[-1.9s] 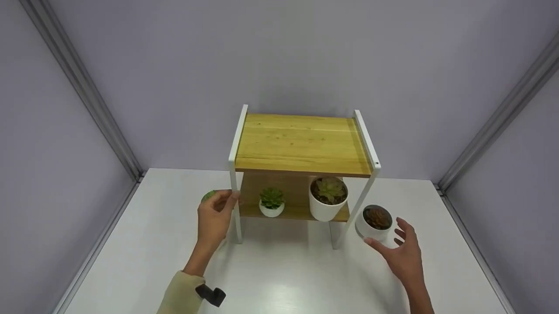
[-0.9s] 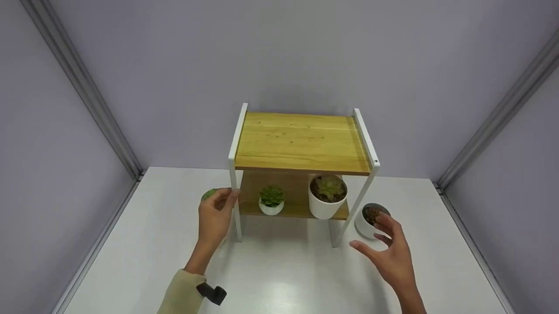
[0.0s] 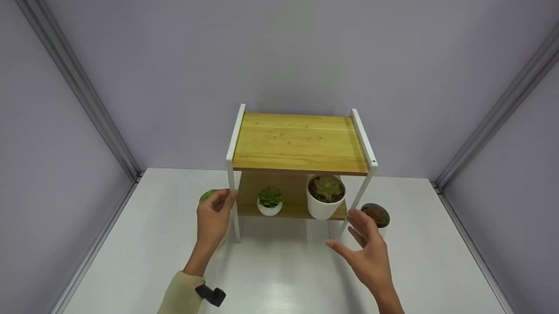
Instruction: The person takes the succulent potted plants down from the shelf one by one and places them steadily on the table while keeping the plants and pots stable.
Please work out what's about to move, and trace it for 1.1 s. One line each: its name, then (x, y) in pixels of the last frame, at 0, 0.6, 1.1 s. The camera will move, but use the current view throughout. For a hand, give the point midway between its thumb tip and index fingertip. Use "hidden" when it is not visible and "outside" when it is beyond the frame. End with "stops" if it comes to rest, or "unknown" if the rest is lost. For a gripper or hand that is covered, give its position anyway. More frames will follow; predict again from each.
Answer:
right hand: (340, 221) (327, 215) (325, 206)

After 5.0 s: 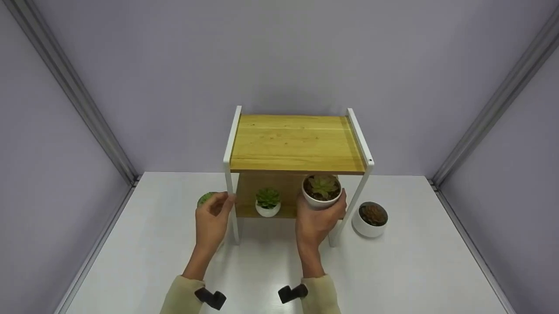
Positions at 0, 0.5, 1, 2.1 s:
yellow-green succulent in tall white pot: (321, 194) (320, 195) (319, 198) (328, 210)
right hand: (323, 188) (321, 191) (318, 192) (325, 205)

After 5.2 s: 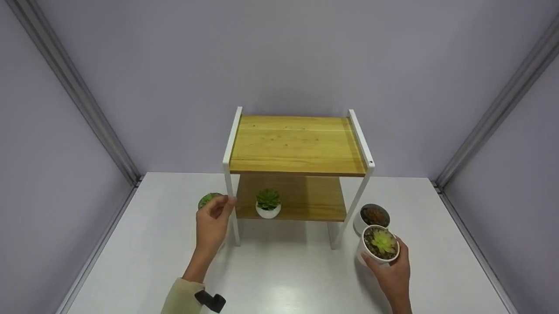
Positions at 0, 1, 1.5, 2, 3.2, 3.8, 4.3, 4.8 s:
right hand: (377, 241) (384, 248) (384, 248) (387, 246) (394, 233) (378, 222) (367, 209) (360, 203)

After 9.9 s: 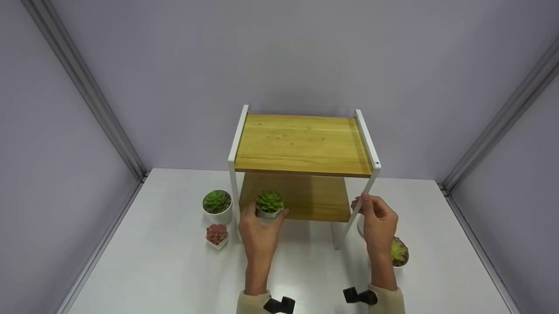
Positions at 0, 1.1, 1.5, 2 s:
green succulent in small round white pot: (269, 205) (268, 220) (263, 228) (253, 231)
left hand: (276, 202) (275, 218) (270, 225) (260, 228)

